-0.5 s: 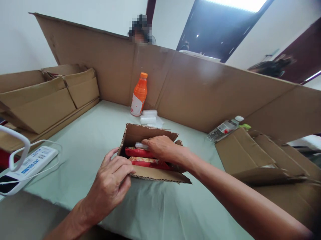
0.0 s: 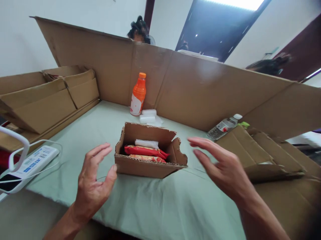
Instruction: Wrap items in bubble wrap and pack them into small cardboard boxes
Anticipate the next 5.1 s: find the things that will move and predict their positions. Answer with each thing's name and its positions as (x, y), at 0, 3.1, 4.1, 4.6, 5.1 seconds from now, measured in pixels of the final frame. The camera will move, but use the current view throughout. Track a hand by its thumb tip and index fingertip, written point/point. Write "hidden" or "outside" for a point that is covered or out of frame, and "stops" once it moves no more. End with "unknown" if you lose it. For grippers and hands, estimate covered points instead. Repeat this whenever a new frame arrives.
small cardboard box with red and beige snack packets: (38, 107) hidden (44, 105) (106, 133) (128, 149)
left hand: (114, 164)/(112, 148) (145, 203)/(149, 196) (39, 90)/(36, 83) (94, 137)/(102, 138) (92, 158)/(86, 141)
right hand: (189, 151)/(181, 143) (227, 201)/(228, 193) (140, 168)/(135, 161) (144, 163)/(143, 154) (153, 156)/(151, 152)

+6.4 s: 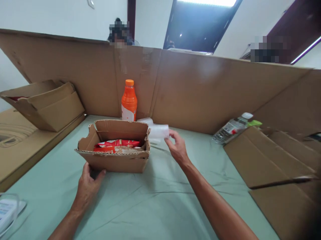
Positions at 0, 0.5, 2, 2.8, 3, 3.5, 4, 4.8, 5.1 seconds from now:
strip of bubble wrap: (159, 131) (165, 166) (152, 227) (161, 219) (159, 236) outside outside outside outside
left hand: (105, 168)/(96, 163) (102, 171)/(95, 160) (100, 237)/(111, 209) outside outside outside outside outside/(133, 219) outside/(140, 223)
right hand: (166, 140)/(163, 137) (186, 182)/(181, 174) outside outside outside outside outside outside outside

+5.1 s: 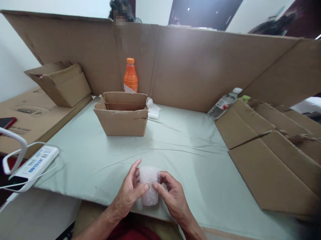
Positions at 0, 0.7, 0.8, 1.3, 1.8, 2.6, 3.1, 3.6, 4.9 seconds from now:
small cardboard box with red and beige snack packets: (123, 115) (127, 114) (127, 115) (127, 115) (127, 115) (128, 117) (153, 148) (158, 140) (220, 127)
strip of bubble wrap: (149, 185) (162, 161) (167, 145) (123, 108) (124, 119) (138, 139) (149, 153) (149, 153) hidden
left hand: (149, 184)/(141, 161) (106, 118)/(108, 99) (104, 118)/(109, 102) (104, 128)/(107, 112) (104, 127)/(107, 111) (109, 126)/(104, 116) (120, 157)/(119, 147) (145, 147)/(138, 135) (212, 149)/(211, 136)
right hand: (155, 182)/(154, 180) (168, 158)/(169, 156) (174, 146)/(175, 142) (130, 109)/(128, 104) (134, 115)/(133, 118) (142, 127)/(142, 120) (179, 176)/(187, 154) (180, 160)/(194, 136) (216, 157)/(216, 149)

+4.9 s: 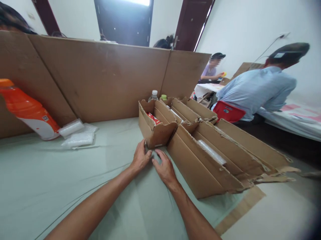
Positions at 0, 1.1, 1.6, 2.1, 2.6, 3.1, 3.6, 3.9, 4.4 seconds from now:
small cardboard box with white and blue snack packets: hidden outside outside hidden outside (25, 166) (22, 166) (8, 169) outside
strip of bubble wrap: (79, 139) (79, 139) (79, 139) (79, 139) (79, 139) (79, 139) (89, 132) (97, 160) (100, 172)
left hand: (150, 152)/(146, 139) outside outside unknown

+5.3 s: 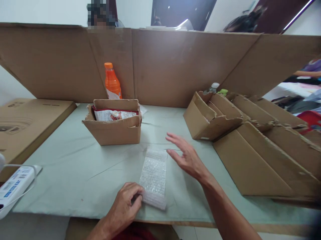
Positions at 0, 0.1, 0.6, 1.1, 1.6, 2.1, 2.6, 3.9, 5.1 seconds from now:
small cardboard box with white and blue snack packets: (115, 123) (115, 123) (115, 123) (115, 123) (115, 123) (115, 123) (115, 123) (112, 120) (238, 172)
strip of bubble wrap: (154, 179) (153, 178) (153, 170) (149, 176) (150, 186) (146, 190) (152, 166) hidden hidden
left hand: (139, 195)/(143, 199) (139, 191)/(145, 193) (142, 181)/(145, 170) (138, 182)/(144, 173) (138, 183)/(143, 172) (137, 188)/(141, 170) (105, 142)/(101, 129) (96, 132)/(82, 123) (196, 154)/(188, 140)
right hand: (167, 150)/(162, 140) (171, 164)/(165, 157) (157, 192)/(151, 187) (160, 193)/(154, 186) (159, 185)/(156, 178) (154, 189)/(152, 181) (158, 163)/(159, 160) (145, 114)/(145, 114) (228, 227)/(240, 215)

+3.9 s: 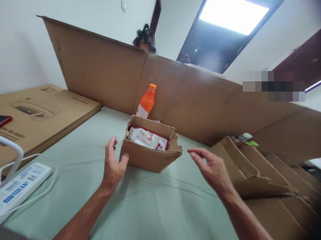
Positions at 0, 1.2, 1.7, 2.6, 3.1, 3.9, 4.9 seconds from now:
small cardboard box with white and blue snack packets: (149, 145) outside outside outside stops
strip of bubble wrap: hidden hidden hidden hidden hidden outside (270, 238)
left hand: (126, 151)/(116, 137) (236, 222)/(220, 194) outside/(238, 237) outside outside outside outside/(257, 215)
right hand: (187, 153)/(184, 150) outside outside outside outside outside outside

